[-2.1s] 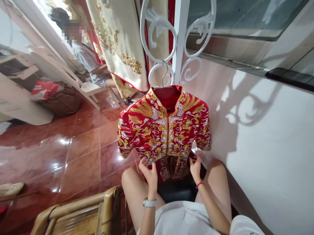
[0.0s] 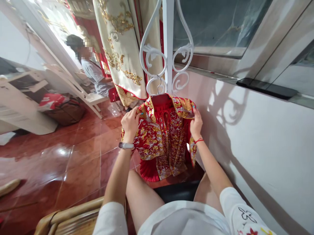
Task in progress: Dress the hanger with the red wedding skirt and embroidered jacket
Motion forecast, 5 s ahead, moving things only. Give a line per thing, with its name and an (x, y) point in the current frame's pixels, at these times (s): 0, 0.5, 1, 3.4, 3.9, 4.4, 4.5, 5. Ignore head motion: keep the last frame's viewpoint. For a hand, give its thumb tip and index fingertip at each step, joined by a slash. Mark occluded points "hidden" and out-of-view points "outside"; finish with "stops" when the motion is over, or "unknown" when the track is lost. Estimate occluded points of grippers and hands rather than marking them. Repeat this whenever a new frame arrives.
red and gold embroidered jacket: (157, 131) (151, 141) (153, 152) hidden outside stops
red pleated wedding skirt: (167, 153) (167, 153) (167, 153) (161, 138) (156, 133) (163, 135) (165, 137) (162, 138)
left hand: (139, 112)/(137, 106) (135, 114)/(136, 111) (124, 137)/(127, 141) unknown
right hand: (192, 119)/(191, 108) (196, 100)/(191, 106) (194, 130)/(193, 131) (178, 140)/(178, 131) (162, 144)/(161, 140) (161, 173)/(158, 155) (165, 175)/(162, 162) (180, 143)/(180, 145)

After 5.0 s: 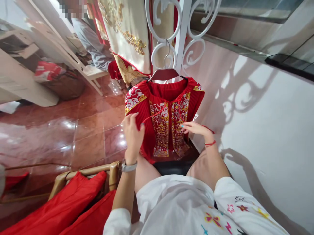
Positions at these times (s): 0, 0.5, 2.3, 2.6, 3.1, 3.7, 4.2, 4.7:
red pleated wedding skirt: (166, 117) (164, 119) (168, 147) (165, 148) (164, 150) (161, 150) (160, 149) (166, 139)
left hand: (141, 124)/(139, 114) (167, 107)/(170, 110) (148, 154)/(153, 148) (159, 162)/(164, 159) (157, 164)/(156, 152) (156, 164)/(154, 151) (153, 164)/(150, 151) (138, 133)/(139, 122)
right hand: (182, 126)/(181, 127) (172, 113)/(172, 117) (191, 148)/(189, 144) (180, 155)/(180, 153) (180, 152)/(178, 149) (180, 151)/(179, 148) (181, 151)/(176, 147) (196, 119)/(191, 117)

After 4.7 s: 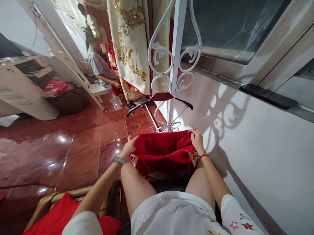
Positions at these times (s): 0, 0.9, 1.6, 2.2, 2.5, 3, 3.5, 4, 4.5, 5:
red pleated wedding skirt: (163, 155) (160, 138) (166, 138) (173, 136) (171, 135) (166, 135) (162, 135) (163, 132) stops
left hand: (136, 148)/(138, 137) (128, 107)/(134, 103) (147, 103)/(150, 100) (145, 105)/(147, 103) (146, 105)/(147, 103) (146, 104)/(149, 102) (151, 115)/(149, 100) (155, 147)/(154, 140) (161, 156)/(160, 151) (162, 154)/(165, 153)
right hand: (192, 134)/(187, 133) (197, 112)/(195, 104) (206, 107)/(200, 107) (209, 104)/(207, 106) (203, 90)/(201, 93) (182, 100)/(178, 97) (179, 111)/(177, 100) (161, 142)/(158, 135) (162, 151)/(159, 150) (165, 149)/(162, 151)

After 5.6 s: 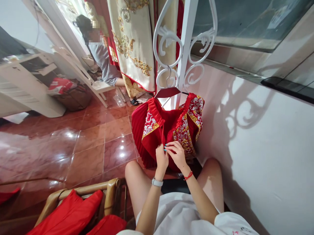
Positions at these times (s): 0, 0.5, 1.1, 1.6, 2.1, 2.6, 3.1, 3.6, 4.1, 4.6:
left hand: (165, 150)/(166, 146) (163, 150)/(167, 149) (165, 156)/(166, 162) (141, 118)/(145, 118) unknown
right hand: (167, 148)/(165, 150) (170, 126)/(169, 128) (171, 123)/(174, 121) (168, 128)/(172, 136) (173, 131)/(178, 140) (184, 127)/(183, 129) (206, 102)/(201, 100) (203, 99)/(199, 100) (194, 96)/(190, 96) (193, 102)/(190, 94)

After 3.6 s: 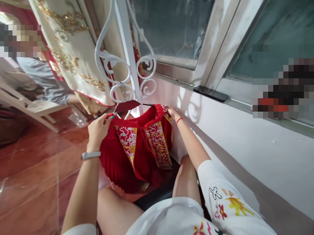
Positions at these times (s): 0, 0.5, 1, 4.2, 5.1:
left hand: (111, 118)/(111, 117) (109, 116)/(110, 116) (113, 128)/(113, 122) (115, 112)/(117, 113) (150, 149)/(150, 149)
right hand: (164, 106)/(161, 107) (154, 105)/(152, 105) (154, 110)/(150, 103) unknown

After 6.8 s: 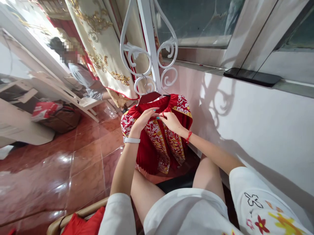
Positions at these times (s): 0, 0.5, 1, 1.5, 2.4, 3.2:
left hand: (157, 112)/(161, 111) (94, 125)/(89, 125) (127, 144)/(125, 139) (152, 119)/(151, 123) (152, 118)/(155, 114) (156, 115)/(157, 114)
right hand: (157, 118)/(160, 122) (166, 119)/(166, 117) (165, 113)/(164, 113) (167, 113)/(163, 113) (158, 106)/(158, 109) (158, 113)/(155, 117)

